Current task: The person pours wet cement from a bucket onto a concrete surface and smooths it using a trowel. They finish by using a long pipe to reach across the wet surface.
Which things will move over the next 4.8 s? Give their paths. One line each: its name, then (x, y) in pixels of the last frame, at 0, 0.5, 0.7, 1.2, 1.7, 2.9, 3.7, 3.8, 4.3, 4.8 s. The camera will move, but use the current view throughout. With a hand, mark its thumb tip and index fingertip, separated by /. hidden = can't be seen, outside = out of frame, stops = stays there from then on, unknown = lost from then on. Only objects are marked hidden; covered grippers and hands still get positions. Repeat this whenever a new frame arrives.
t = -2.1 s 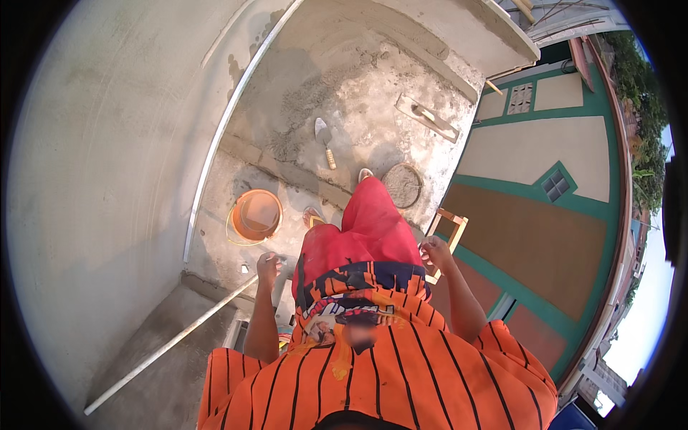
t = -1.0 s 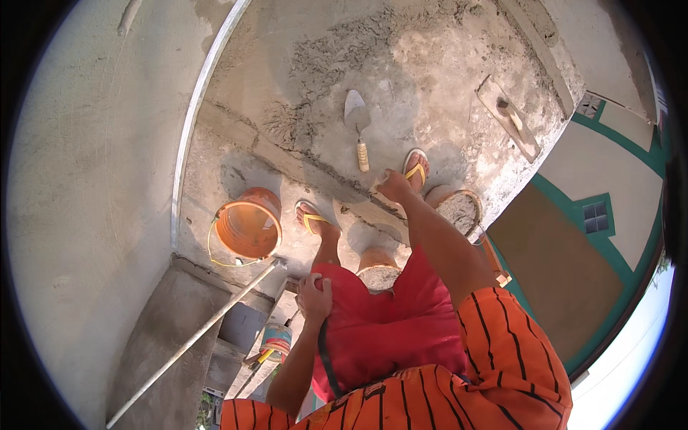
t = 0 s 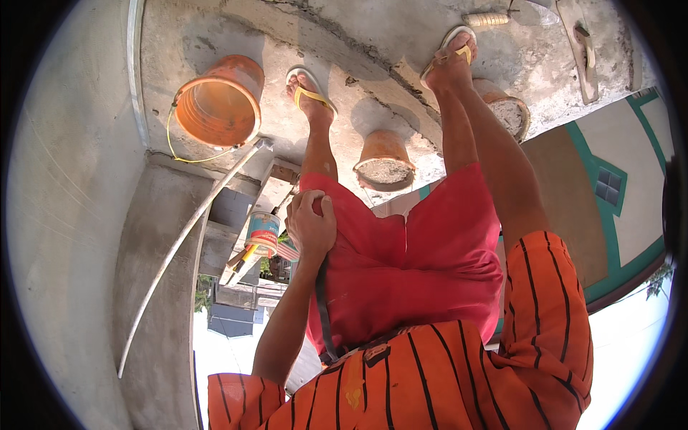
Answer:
orange mortar bucket with wire handle: (384, 162) (384, 162) (384, 162) (396, 122) (408, 232) outside (586, 96) stops
orange mortar bucket with wire handle: (502, 112) (502, 112) (502, 112) (502, 112) (502, 112) (502, 112) (502, 112) (502, 112) (502, 112) (521, 122)
left hand: (326, 199)/(321, 195) (296, 211)/(294, 207) (290, 209)/(290, 205) (316, 176)/(319, 167) (329, 115)/(381, 98) outside (417, 141)/(402, 128) (425, 143)/(408, 129) (431, 133)/(417, 114) (491, 72)/(466, 56)
right hand: (446, 37)/(460, 33) (457, 30)/(444, 34) (421, 61)/(420, 62) (377, 230)/(378, 228) outside (578, 9)/(609, 53) (574, 112)/(577, 113) (571, 128)/(583, 128) (482, 161)/(485, 158) (498, 185)/(505, 179)

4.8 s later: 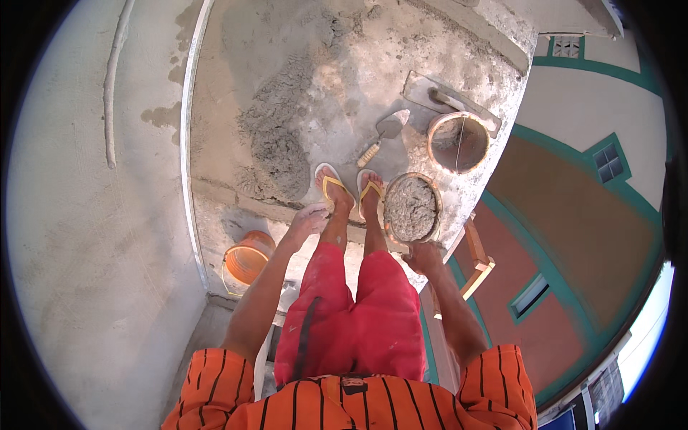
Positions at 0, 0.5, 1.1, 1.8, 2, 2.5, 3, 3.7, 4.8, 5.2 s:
orange mortar bucket with wire handle: (412, 209) (367, 273) (318, 156) (389, 22) (428, 35) (497, 159) (460, 149) (454, 138) (394, 283) (418, 351)
left hand: (324, 212)/(326, 206) (354, 209)/(386, 199) (283, 186)/(297, 168) outside (367, 8)/(371, 10) (423, 206)/(419, 204) (369, 232)/(360, 223) (338, 221)/(332, 202) (363, 291)/(361, 281) (365, 312)/(364, 303)
right hand: (403, 259)/(413, 253) (420, 393)/(457, 380) (339, 151)/(351, 132) (431, 13)/(435, 11) (482, 36)/(486, 37) (494, 185)/(500, 190) (451, 179)/(469, 177) (444, 156)/(438, 166) (381, 286)/(368, 283) (408, 351)/(401, 346)

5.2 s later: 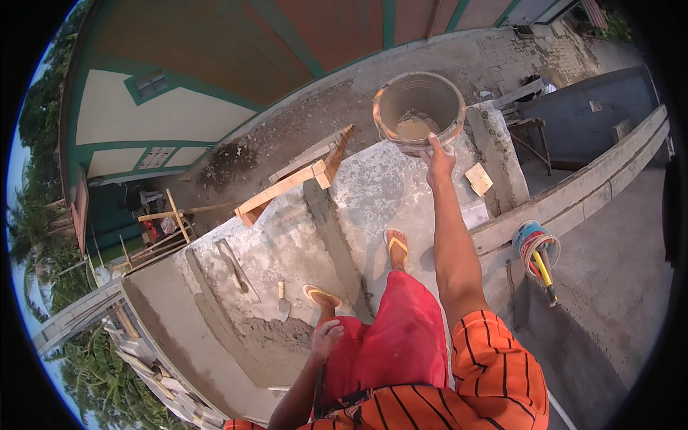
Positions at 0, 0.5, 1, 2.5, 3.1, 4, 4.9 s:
pointed steel trowel with pale handle: (283, 302) (283, 302) (283, 302) (247, 323) (240, 327) (256, 332) (265, 322)
orange mortar bucket with wire handle: (419, 112) (357, 107) hidden hidden hidden hidden hidden
left hand: (337, 329)/(338, 323) (338, 351)/(330, 346) (307, 356)/(312, 351) (273, 342)/(275, 343) (277, 341)/(279, 343) (284, 345)/(288, 345) (278, 343)/(280, 341)
right hand: (426, 138)/(438, 139) (382, 220)/(386, 208) (251, 325)/(257, 324) (242, 316)/(238, 316) (236, 322)/(233, 320) (249, 326)/(246, 324) (265, 320)/(265, 316)

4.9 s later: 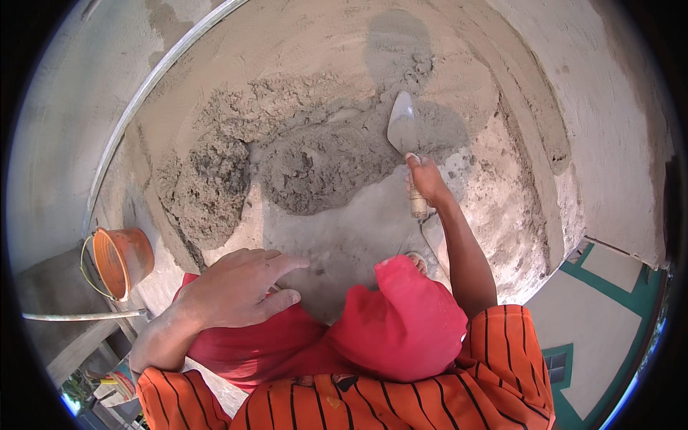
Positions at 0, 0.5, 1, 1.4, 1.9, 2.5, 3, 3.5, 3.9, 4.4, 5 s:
pointed steel trowel with pale handle: (407, 142) (354, 183) (318, 206) (285, 145) (226, 188) (221, 225) (206, 197) (190, 196) (203, 137) (212, 216) (222, 243)
left hand: (295, 298)/(302, 265) (286, 360)/(294, 324) (224, 282)/(228, 247) (317, 330)/(325, 317) (317, 320)/(320, 308) (307, 303)/(305, 299) (309, 304)/(307, 301) (306, 305)/(304, 302) (307, 304)/(305, 300) (310, 304)/(308, 300) (300, 308)/(299, 304)
right hand: (407, 160)/(409, 164) (373, 199)/(375, 207) (347, 211)/(353, 212) (311, 149)/(314, 130) (239, 187)/(254, 185) (223, 219)/(235, 205) (215, 192)/(214, 178) (199, 196)/(205, 180) (198, 142)/(214, 135) (221, 215)/(236, 210) (246, 230)/(249, 215)

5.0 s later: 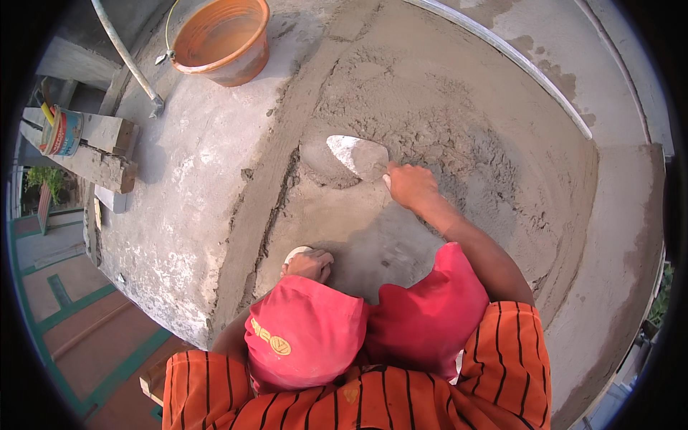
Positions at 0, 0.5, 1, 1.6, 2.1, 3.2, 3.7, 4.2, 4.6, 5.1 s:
pointed steel trowel with pale handle: (365, 161) (421, 146) (436, 101) (460, 103) (448, 127) (469, 151) (504, 186) (510, 208) (476, 165) (512, 162)
right hand: (391, 179)/(399, 172) (442, 170)/(449, 169) (433, 109)/(435, 120) (463, 120)/(469, 119) (454, 152)/(462, 152) (475, 177)/(482, 177) (500, 204)/(503, 209) (508, 229)/(511, 231) (472, 185)/(472, 188) (508, 180)/(511, 184)

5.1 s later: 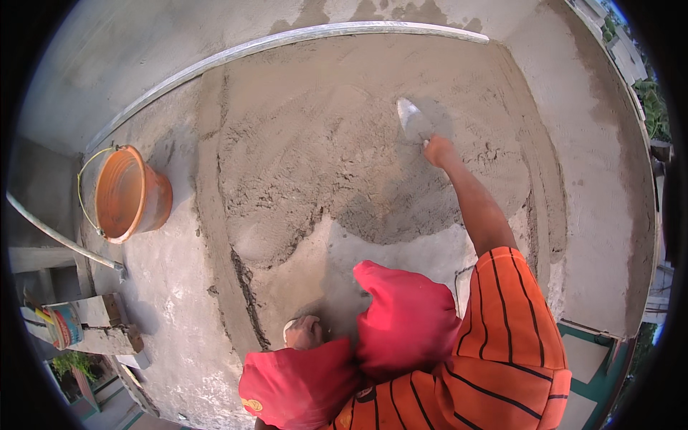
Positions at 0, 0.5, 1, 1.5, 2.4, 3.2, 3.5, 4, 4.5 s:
pointed steel trowel with pale handle: (416, 125) (305, 143) (438, 116) (358, 187) (399, 218) (300, 230) (295, 238) (279, 240) (274, 221)
right hand: (423, 143)/(430, 142) (326, 158)/(336, 152) (442, 132)/(446, 135) (386, 202)/(393, 198) (404, 237)/(407, 238) (317, 246)/(320, 236) (318, 240)/(321, 227) (285, 239)/(303, 233) (303, 233)/(307, 218)

